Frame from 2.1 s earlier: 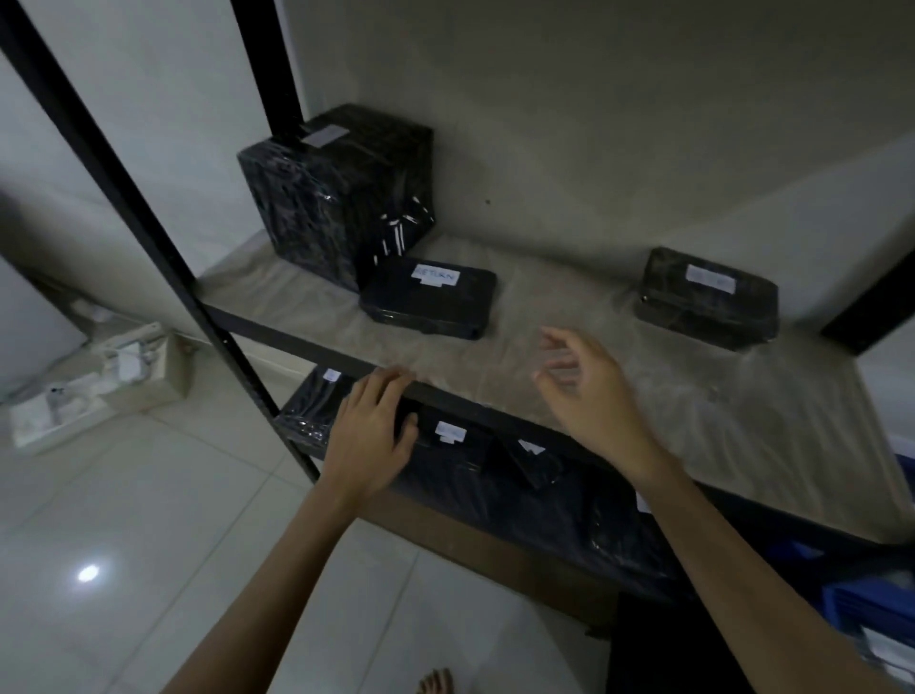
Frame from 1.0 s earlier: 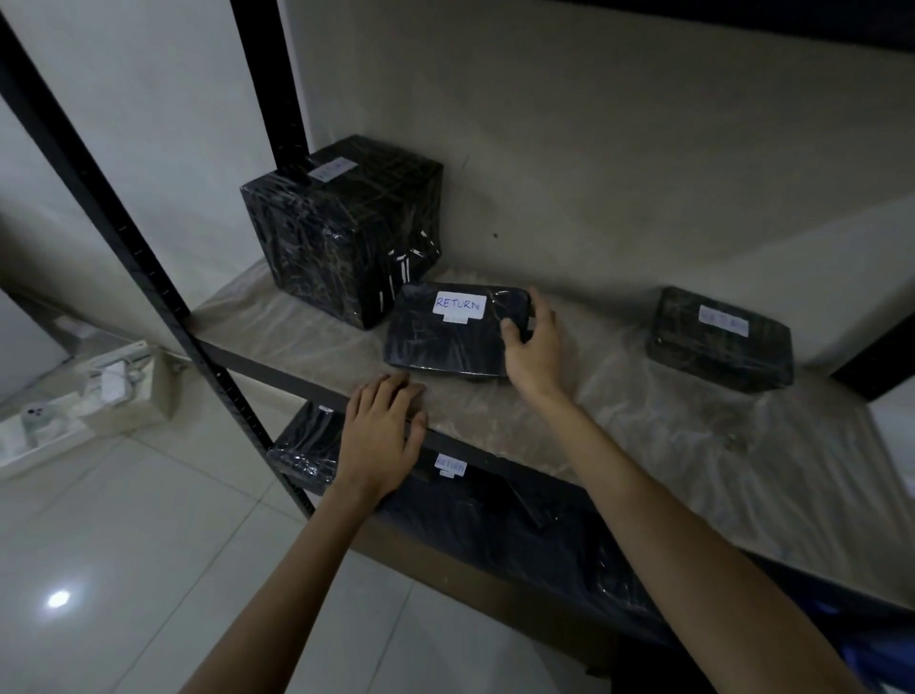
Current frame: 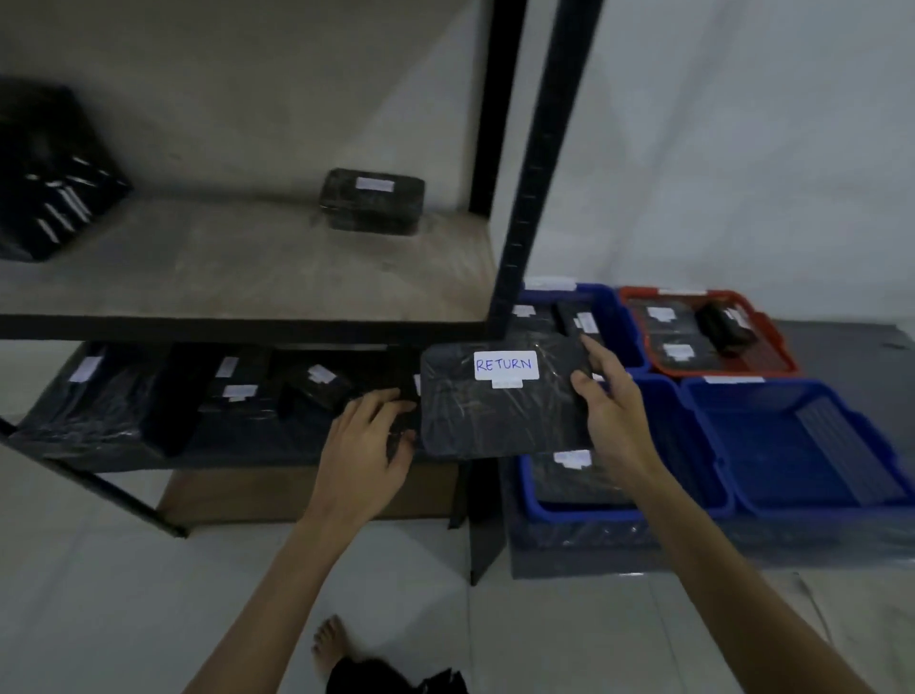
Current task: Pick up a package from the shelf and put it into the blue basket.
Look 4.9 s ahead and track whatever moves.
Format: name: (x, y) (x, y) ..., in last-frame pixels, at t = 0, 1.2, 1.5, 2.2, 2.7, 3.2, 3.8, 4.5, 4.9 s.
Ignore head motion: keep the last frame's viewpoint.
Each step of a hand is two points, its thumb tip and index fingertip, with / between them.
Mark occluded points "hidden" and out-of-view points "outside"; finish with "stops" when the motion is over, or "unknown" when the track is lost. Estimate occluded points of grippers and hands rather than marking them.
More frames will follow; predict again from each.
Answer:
flat wide black RETURN package: (503, 396) (792, 392) (752, 415) (720, 428) (734, 422) stops
left hand: (407, 435)/(408, 410) (701, 414)/(698, 401) (721, 415)/(698, 383) (723, 424)/(693, 397) (704, 410)/(680, 388) (547, 462)/(526, 440) (316, 484)/(307, 457) (247, 441)/(251, 413) (272, 446)/(278, 425)
right hand: (578, 368)/(578, 331) (855, 381)/(854, 367) (800, 401)/(795, 387) (743, 449)/(760, 402) (762, 408)/(764, 371) (601, 436)/(582, 400) (394, 421)/(383, 394) (331, 393)/(330, 379) (335, 402)/(335, 388)

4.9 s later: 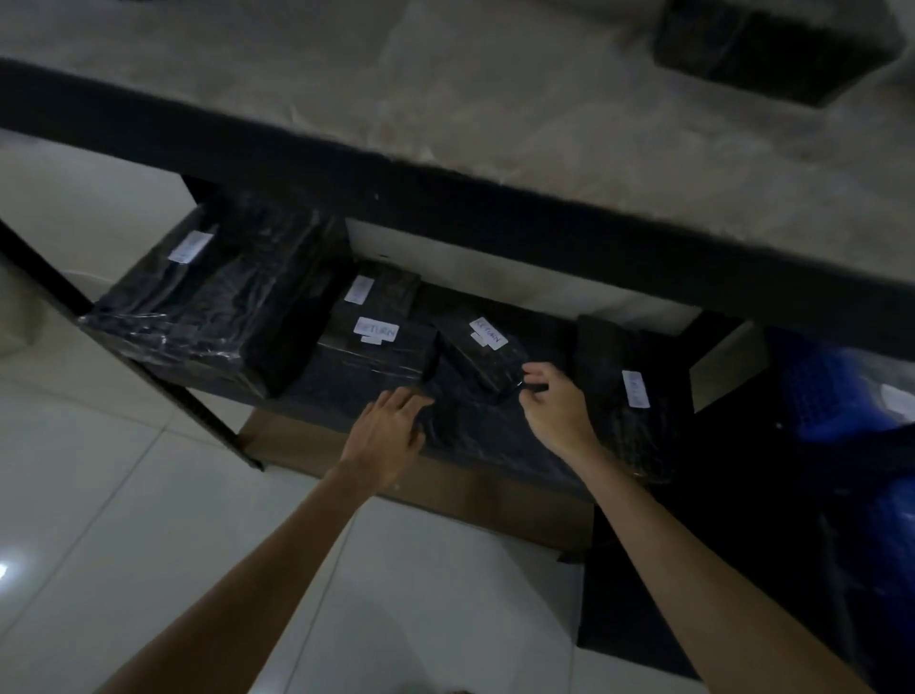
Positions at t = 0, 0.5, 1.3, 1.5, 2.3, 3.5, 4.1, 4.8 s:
black wrapped RETURN package: (486, 348) (486, 348) (501, 359) (534, 388) outside outside outside outside
left hand: (416, 429)/(428, 399) (438, 425)/(434, 400) (438, 434)/(442, 395) (441, 453)/(446, 413) outside outside outside outside
right hand: (524, 389)/(524, 366) (483, 379)/(535, 350) (539, 371)/(568, 346) (588, 395)/(615, 364) unknown

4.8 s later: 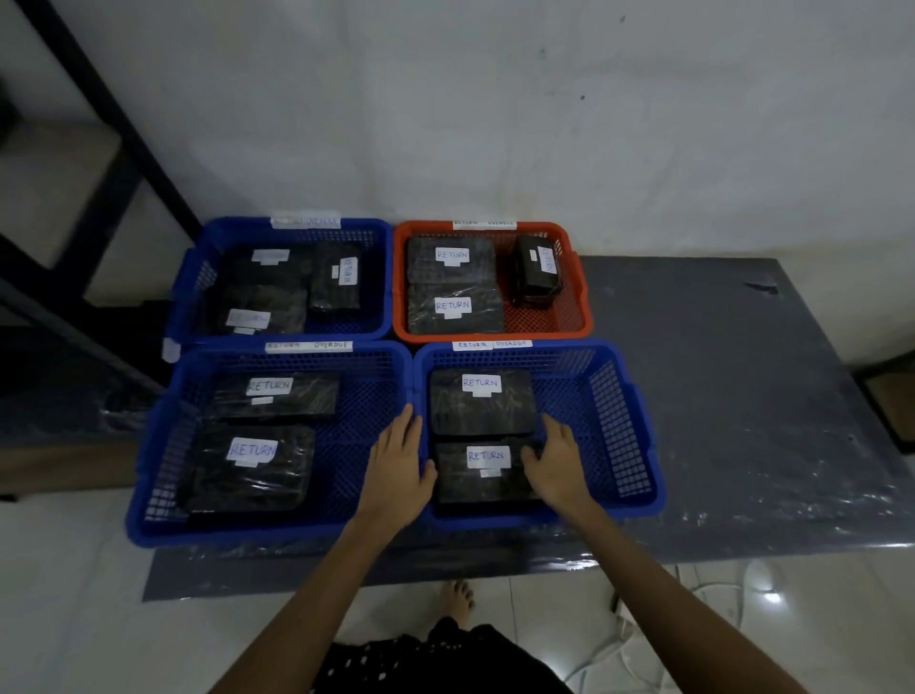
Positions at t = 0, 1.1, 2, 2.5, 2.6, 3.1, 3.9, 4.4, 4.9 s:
left hand: (432, 457)/(416, 410) outside outside outside outside outside outside outside outside
right hand: (526, 450)/(539, 416) outside outside (23, 412)/(44, 394) (23, 412)/(44, 393) (24, 414)/(44, 395) (23, 416)/(41, 397) outside outside

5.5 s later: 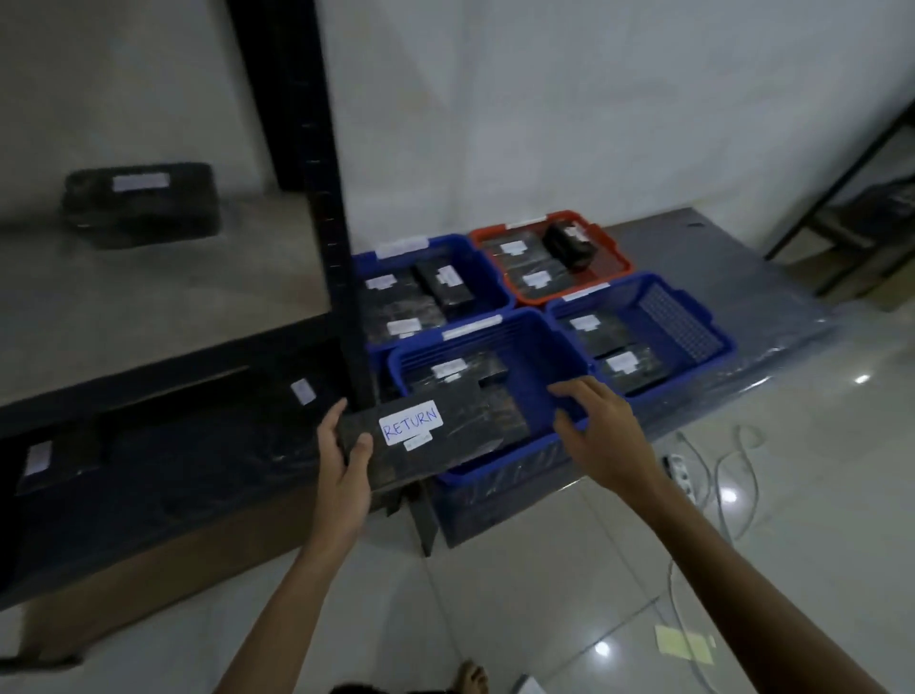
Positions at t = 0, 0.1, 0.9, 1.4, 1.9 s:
slim black RETURN package: (415, 434) (458, 408) (596, 307) (645, 304) (667, 312)
left hand: (364, 430)/(347, 395) (411, 401)/(393, 373) (563, 297)/(553, 290) (617, 286)/(603, 281) (648, 282)/(647, 279)
right hand: (557, 412)/(552, 389) (596, 400)/(590, 377) (690, 328)/(687, 313) (710, 326)/(716, 305) (712, 329)/(718, 318)

